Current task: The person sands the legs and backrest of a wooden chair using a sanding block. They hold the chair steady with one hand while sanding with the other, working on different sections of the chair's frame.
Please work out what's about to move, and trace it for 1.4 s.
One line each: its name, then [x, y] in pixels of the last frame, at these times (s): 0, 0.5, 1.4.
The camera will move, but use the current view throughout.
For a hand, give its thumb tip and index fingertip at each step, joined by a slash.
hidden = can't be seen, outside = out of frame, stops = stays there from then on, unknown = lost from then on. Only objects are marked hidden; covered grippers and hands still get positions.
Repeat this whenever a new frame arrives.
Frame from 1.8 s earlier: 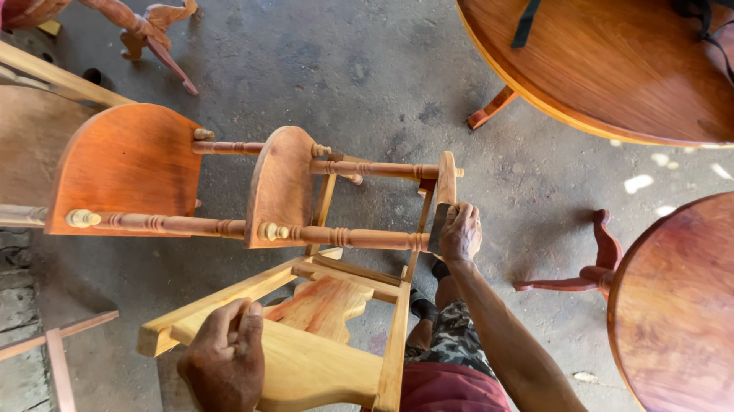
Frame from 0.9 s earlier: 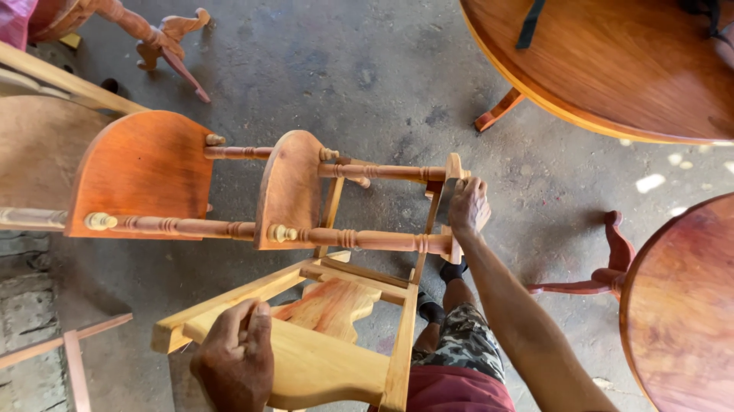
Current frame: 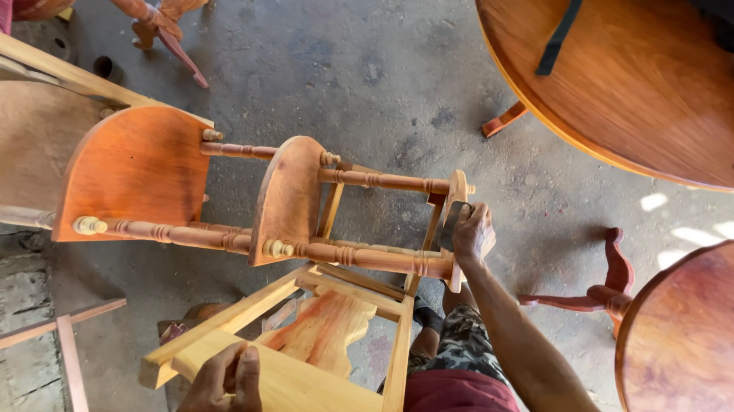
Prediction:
small flat dark gray sanding piece: [454, 225] [457, 207] [460, 222]

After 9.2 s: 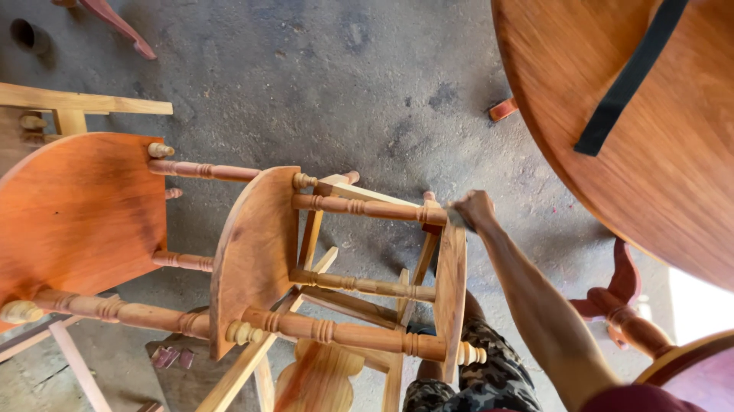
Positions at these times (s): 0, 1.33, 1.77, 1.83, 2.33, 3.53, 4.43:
small flat dark gray sanding piece: [456, 215] [453, 291] [458, 302] [458, 317] [468, 314] [471, 359] [481, 310]
right hand: [452, 204]/[463, 207] [466, 261]/[471, 274] [468, 275]/[475, 285] [468, 285]/[475, 293] [478, 289]/[487, 296] [479, 336]/[491, 338] [491, 290]/[501, 292]

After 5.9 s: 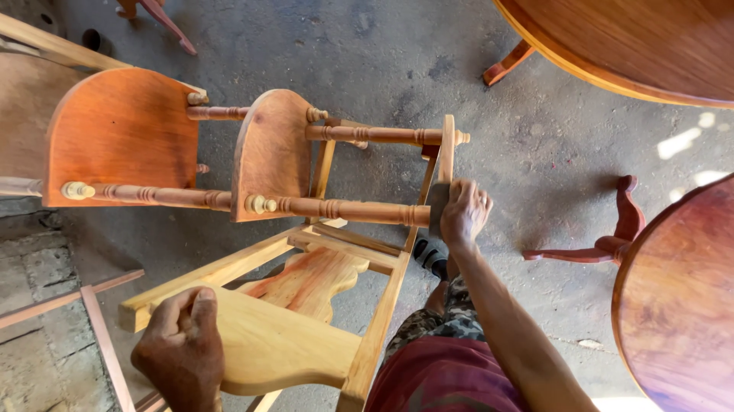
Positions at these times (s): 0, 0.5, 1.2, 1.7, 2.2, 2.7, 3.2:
small flat dark gray sanding piece: [439, 209] [446, 198] [440, 161] [442, 197] [443, 202] [440, 213] [442, 182]
right hand: [454, 180]/[456, 185] [458, 171]/[462, 176] [437, 138]/[454, 140] [436, 176]/[451, 167] [436, 181]/[453, 171] [434, 190]/[450, 182] [437, 162]/[452, 155]

